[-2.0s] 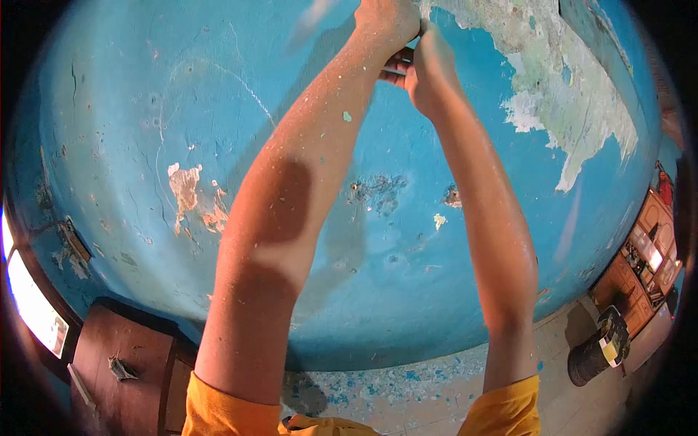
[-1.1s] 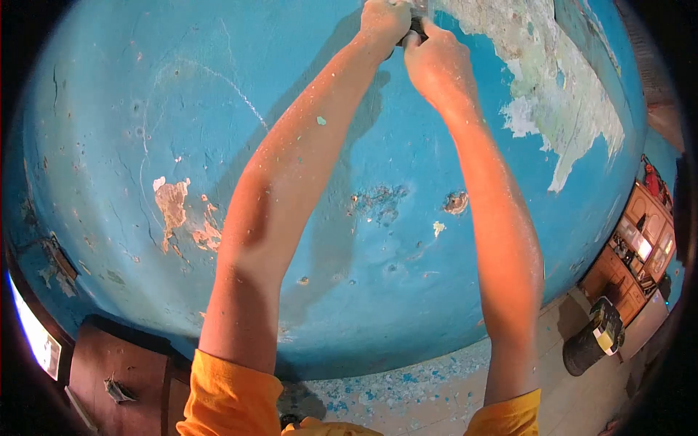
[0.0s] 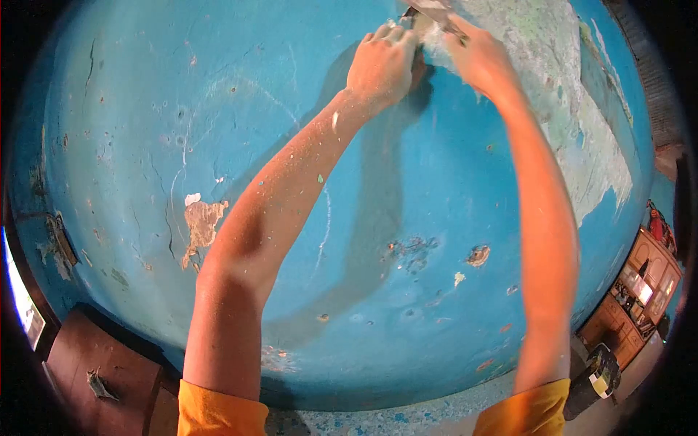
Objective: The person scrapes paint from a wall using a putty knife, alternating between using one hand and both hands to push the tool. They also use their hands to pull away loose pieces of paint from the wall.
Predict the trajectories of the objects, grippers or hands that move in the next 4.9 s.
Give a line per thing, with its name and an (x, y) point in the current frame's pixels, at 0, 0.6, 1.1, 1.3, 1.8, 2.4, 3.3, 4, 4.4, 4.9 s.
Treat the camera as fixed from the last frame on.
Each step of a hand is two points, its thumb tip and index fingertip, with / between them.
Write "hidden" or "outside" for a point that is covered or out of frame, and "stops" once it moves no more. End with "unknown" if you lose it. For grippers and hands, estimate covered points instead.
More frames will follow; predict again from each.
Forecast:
metal putty knife with dark handle: (440, 15) (438, 36) (426, 33) (439, 35) (431, 34) (405, 21) outside (405, 24) (418, 29) (432, 29)
left hand: (416, 53)/(410, 42) (402, 56)/(404, 34) (393, 76)/(395, 54) (414, 70)/(421, 49) (411, 67)/(418, 55) (411, 85)/(411, 72) (390, 113)/(391, 97) (380, 119)/(379, 105) (389, 100)/(398, 73) (371, 80)/(383, 53)
right hand: (454, 28)/(456, 12) (454, 57)/(444, 33) (457, 52)/(442, 23) (463, 63)/(454, 37) (455, 59)/(448, 34) (433, 46)/(422, 19) (395, 28)/(400, 4) (438, 52)/(430, 17) (457, 63)/(439, 27) (464, 56)/(444, 22)

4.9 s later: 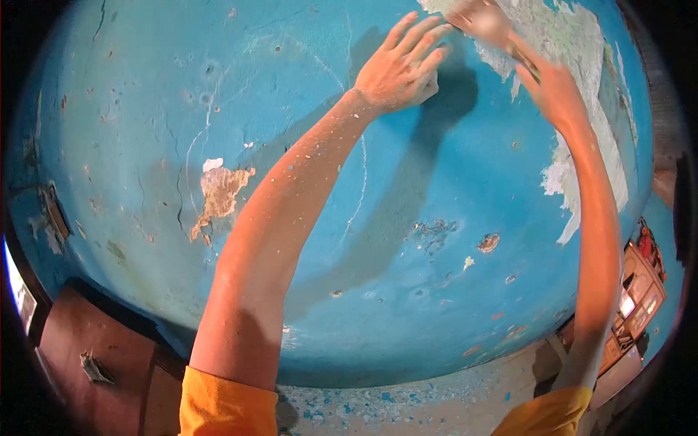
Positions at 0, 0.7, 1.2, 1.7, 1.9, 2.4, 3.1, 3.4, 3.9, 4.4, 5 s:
metal putty knife with dark handle: (493, 31) (502, 53) (494, 43) (495, 47) (438, 15) (454, 19) (439, 13) (445, 22) outside outside (460, 3)
left hand: (429, 64)/(451, 42) (435, 73)/(447, 61) (437, 77)/(449, 67) (436, 80)/(449, 70) (435, 81)/(449, 70) (426, 78)/(441, 67) (429, 80)/(446, 51) (417, 66)/(425, 31) (396, 71)/(397, 39) (400, 57)/(382, 19) outside
right hand: (517, 61)/(505, 27) (520, 86)/(515, 55) (513, 77)/(505, 42) (513, 86)/(509, 51) (465, 47)/(452, 12) (481, 57)/(477, 21) (462, 54)/(457, 24) (467, 58)/(462, 30) (426, 12)/outside outside (516, 31)/(508, 16)

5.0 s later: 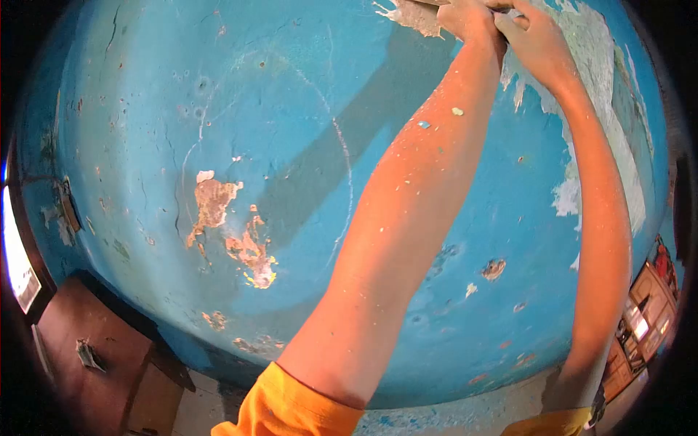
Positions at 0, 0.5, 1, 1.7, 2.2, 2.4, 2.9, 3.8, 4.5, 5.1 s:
metal putty knife with dark handle: (445, 3) (457, 7) (469, 12) outside outside outside (486, 10) outside outside outside
right hand: (503, 22)/(494, 9) (482, 4)/outside outside outside/(469, 1) outside outside outside outside outside outside

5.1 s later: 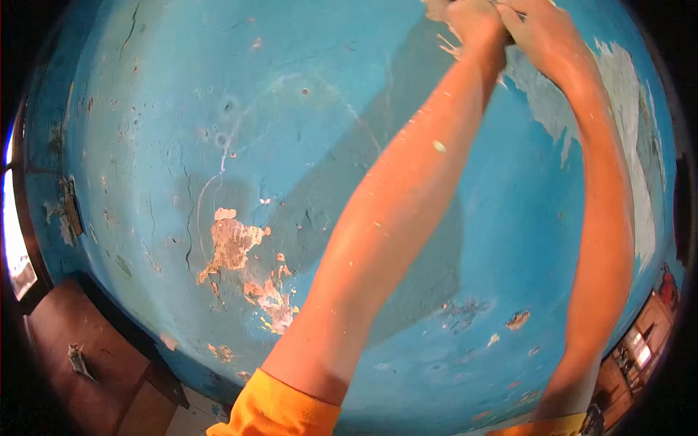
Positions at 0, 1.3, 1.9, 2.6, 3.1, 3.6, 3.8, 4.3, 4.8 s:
metal putty knife with dark handle: (497, 11) outside (457, 3) (485, 19) (511, 36) (565, 61) (560, 55) (547, 40) (534, 40)
left hand: outside/(485, 9) outside outside unknown
right hand: (506, 9)/(510, 12) outside outside unknown

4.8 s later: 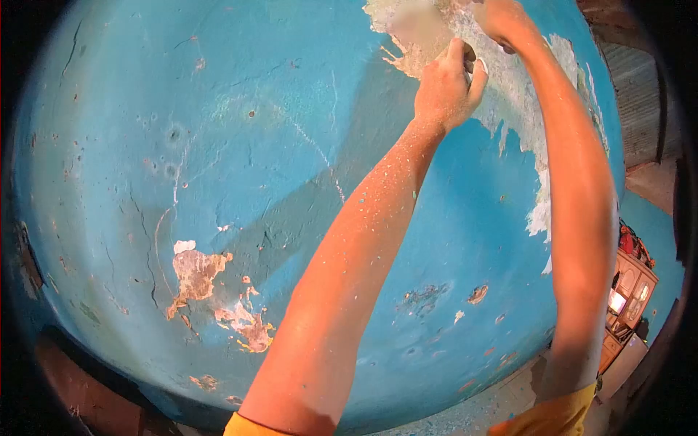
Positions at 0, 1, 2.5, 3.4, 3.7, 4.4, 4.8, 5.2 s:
metal putty knife with dark handle: (475, 46) (445, 49) (336, 10) (341, 9) (360, 21) (470, 60) (512, 85) (524, 97)
left hand: (478, 61)/(467, 54) outside/(464, 13) outside/(350, 2) outside/(315, 25) (378, 11)/(371, 21) (504, 44)/(492, 59) (520, 74)/(512, 75) (532, 102)/(526, 106)
right hand: (493, 38)/(510, 42) (437, 8)/(430, 1) (437, 46)/(478, 44) (438, 50)/(467, 47) (443, 54)/(475, 52) (478, 82)/(510, 80) (544, 118)/(541, 105) (537, 136)/(544, 129)

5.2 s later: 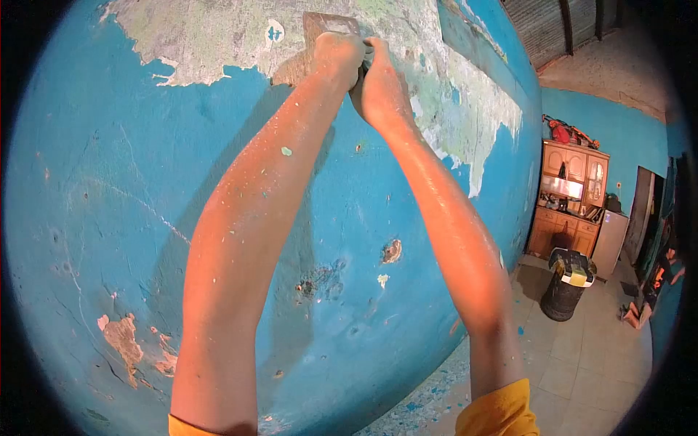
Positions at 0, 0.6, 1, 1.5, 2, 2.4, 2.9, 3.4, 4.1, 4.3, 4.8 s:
metal putty knife with dark handle: (336, 33) (425, 44) (429, 5) outside outside outside outside outside (395, 72) (383, 56) (377, 81)
left hand: (353, 33)/(352, 40) (430, 50)/(420, 48) (434, 70)/(425, 61) (435, 71)/(424, 58) (426, 60)/(416, 49) (424, 51)/(408, 42) (427, 46)/(417, 39) (426, 46)/(412, 37) (411, 65)/(412, 73) (392, 49)/(402, 58) (380, 67)/(393, 77)
right hand: (357, 65)/(370, 53) (429, 55)/(428, 44) (433, 5)/outside outside outside outside outside outside (422, 101)/(413, 82) (419, 82)/(409, 59) (413, 118)/(402, 90)

